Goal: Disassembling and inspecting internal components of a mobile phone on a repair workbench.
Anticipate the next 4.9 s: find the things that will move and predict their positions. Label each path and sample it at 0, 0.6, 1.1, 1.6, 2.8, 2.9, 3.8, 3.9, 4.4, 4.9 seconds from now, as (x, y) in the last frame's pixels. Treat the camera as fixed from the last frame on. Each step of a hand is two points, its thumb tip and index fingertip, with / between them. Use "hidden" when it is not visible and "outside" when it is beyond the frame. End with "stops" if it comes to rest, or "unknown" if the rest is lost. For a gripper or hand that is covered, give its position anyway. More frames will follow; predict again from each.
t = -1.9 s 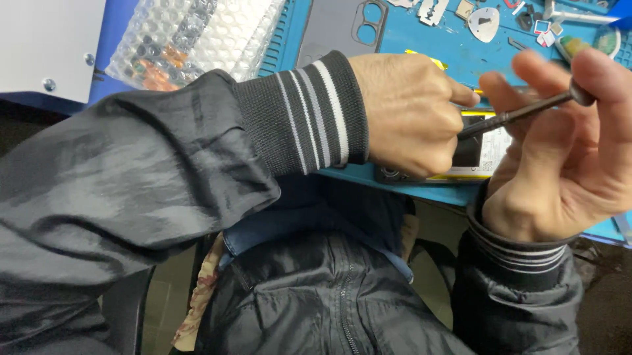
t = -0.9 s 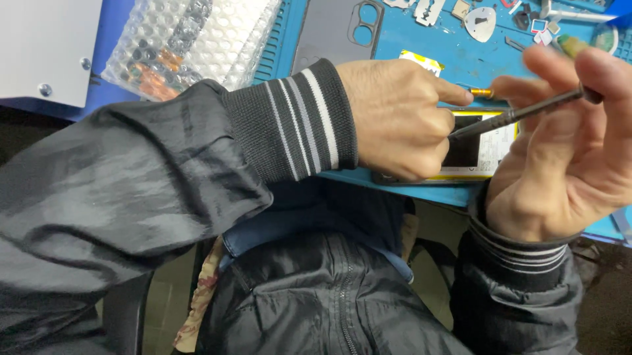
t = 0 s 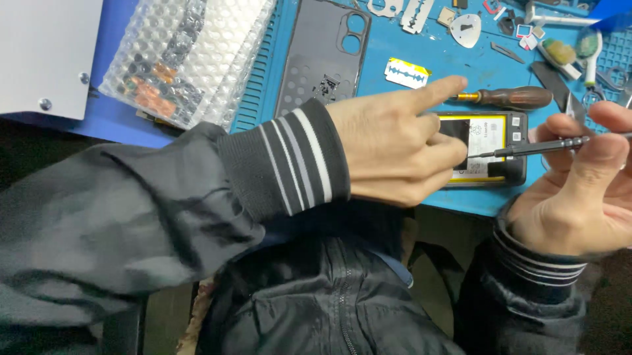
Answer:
slim black precision screwdriver: (553, 146) (557, 147) hidden hidden (455, 147) (442, 153) (434, 148) (442, 145) (448, 153) (450, 143)
left hand: (436, 150)/(421, 154) (319, 68)/(313, 59) (305, 78)/(297, 50) (391, 192)/(395, 90) (431, 188)/(447, 133) (424, 170)/(446, 139) (426, 178)/(438, 133) (419, 167)/(430, 143) (378, 181)/(391, 131) (383, 177)/(371, 155)
right hand: (618, 138)/(624, 119) (622, 136)/(621, 116) (601, 191)/(600, 180) unknown

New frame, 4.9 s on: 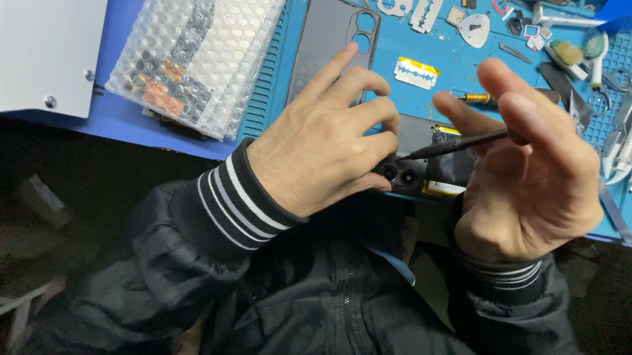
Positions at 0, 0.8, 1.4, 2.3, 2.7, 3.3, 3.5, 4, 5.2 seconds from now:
slim black precision screwdriver: (462, 144) (462, 152) (461, 152) (566, 163) (571, 162) (582, 159) (582, 159) (582, 159) hidden
brown-handled screwdriver with gold collar: (509, 99) (509, 99) (509, 99) (509, 99) (506, 98) (538, 107) (588, 107) (610, 146) (490, 163)
left hand: (387, 176)/(376, 153) (388, 175)/(374, 156) (388, 178)/(373, 156) (393, 178)/(401, 158) (399, 193)/(402, 113) (510, 72)/(493, 91) (488, 46)/(470, 73) (431, 22)/outside (396, 191)/(395, 171)
right hand: (496, 146)/(524, 107) (485, 131)/(527, 116) (473, 135)/(528, 108) (573, 177)/(578, 154) (531, 115)/(522, 79) (544, 124)/(544, 89) (583, 130)/(597, 89) (576, 158)/outside (471, 164)/(526, 138)

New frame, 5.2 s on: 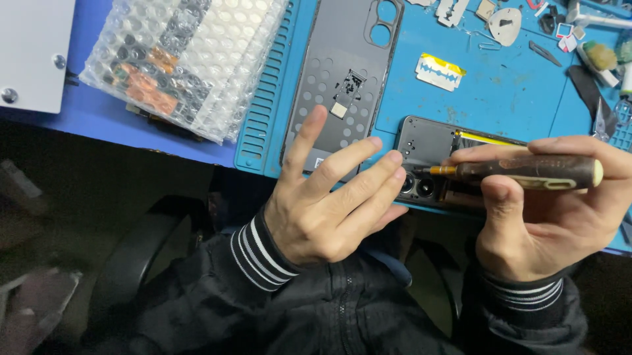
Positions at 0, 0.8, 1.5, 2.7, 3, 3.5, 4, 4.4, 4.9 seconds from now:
slim black precision screwdriver: hidden hidden hidden (574, 185) (528, 169) (515, 178) (509, 164) (501, 156) (504, 158)
brown-handled screwdriver with gold collar: (513, 172) (521, 171) (567, 121) (511, 117) stops
right hand: (489, 170)/(556, 145) (490, 174)/(557, 146) (520, 133)/(584, 107) (602, 177)/(599, 169) (526, 164)/outside (506, 194)/(601, 179) (542, 160)/(596, 145) (542, 169)/(596, 137) (557, 155)/(592, 142)

